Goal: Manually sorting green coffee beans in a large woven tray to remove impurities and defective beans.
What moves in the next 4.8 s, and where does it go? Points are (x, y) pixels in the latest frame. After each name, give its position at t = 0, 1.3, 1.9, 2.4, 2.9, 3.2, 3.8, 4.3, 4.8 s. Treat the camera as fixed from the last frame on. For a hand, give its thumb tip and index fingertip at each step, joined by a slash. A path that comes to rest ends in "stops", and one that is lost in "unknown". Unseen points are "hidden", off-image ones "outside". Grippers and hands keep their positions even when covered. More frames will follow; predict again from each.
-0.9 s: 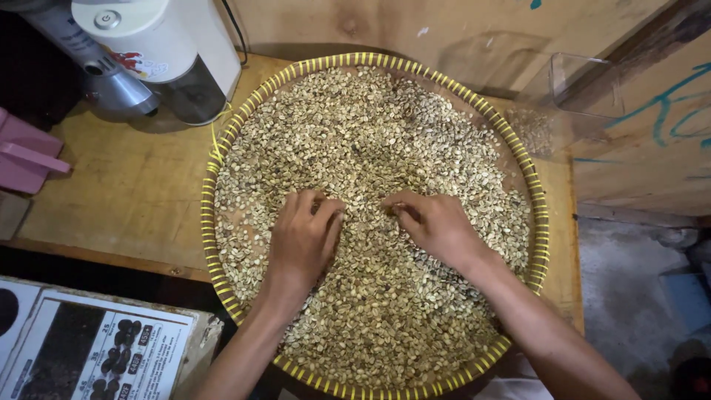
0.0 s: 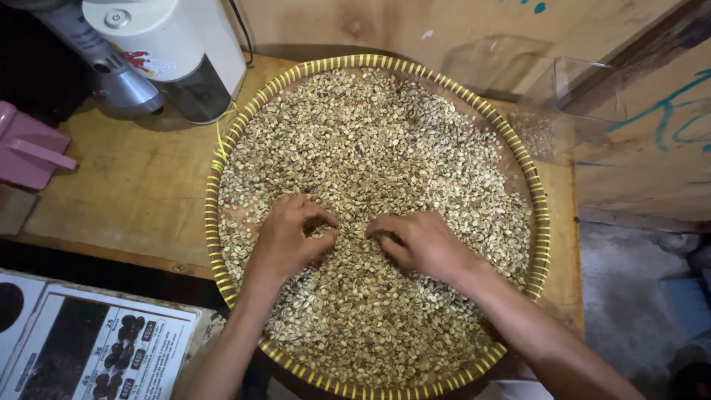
small handful of defective coffee beans: hidden hidden (407, 231) (400, 238) (383, 268) (379, 272) hidden hidden hidden
left hand: (335, 236)/(330, 226) (344, 241)/(337, 238) (345, 222)/(339, 225) (372, 236)/(363, 225) (347, 225)/(344, 222) (346, 229)/(343, 223) (326, 203)/(326, 200) (352, 223)/(352, 212) (293, 186)/(308, 181)
right hand: (379, 247)/(374, 246) (383, 242)/(375, 237) (396, 203)/(373, 217) (392, 212)/(371, 230) (364, 288)/(363, 282) (368, 286)/(360, 284) (398, 197)/(403, 218) (414, 176)/(430, 203) (410, 192)/(392, 193)

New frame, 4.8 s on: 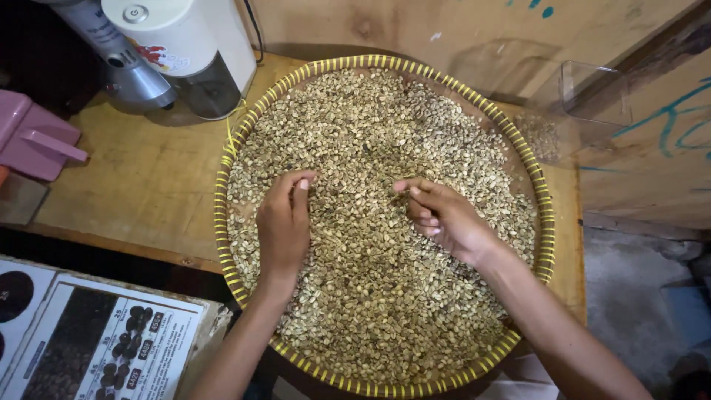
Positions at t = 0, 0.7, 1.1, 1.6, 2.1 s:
left hand: (302, 182)/(317, 177) (355, 239)/(356, 230) (349, 233)/(352, 226) (347, 229)/(349, 225) (355, 228)/(357, 224)
right hand: (417, 190)/(399, 191) (385, 223)/(381, 213) (369, 256)/(355, 252) (366, 259)/(354, 255) (402, 203)/(397, 211)

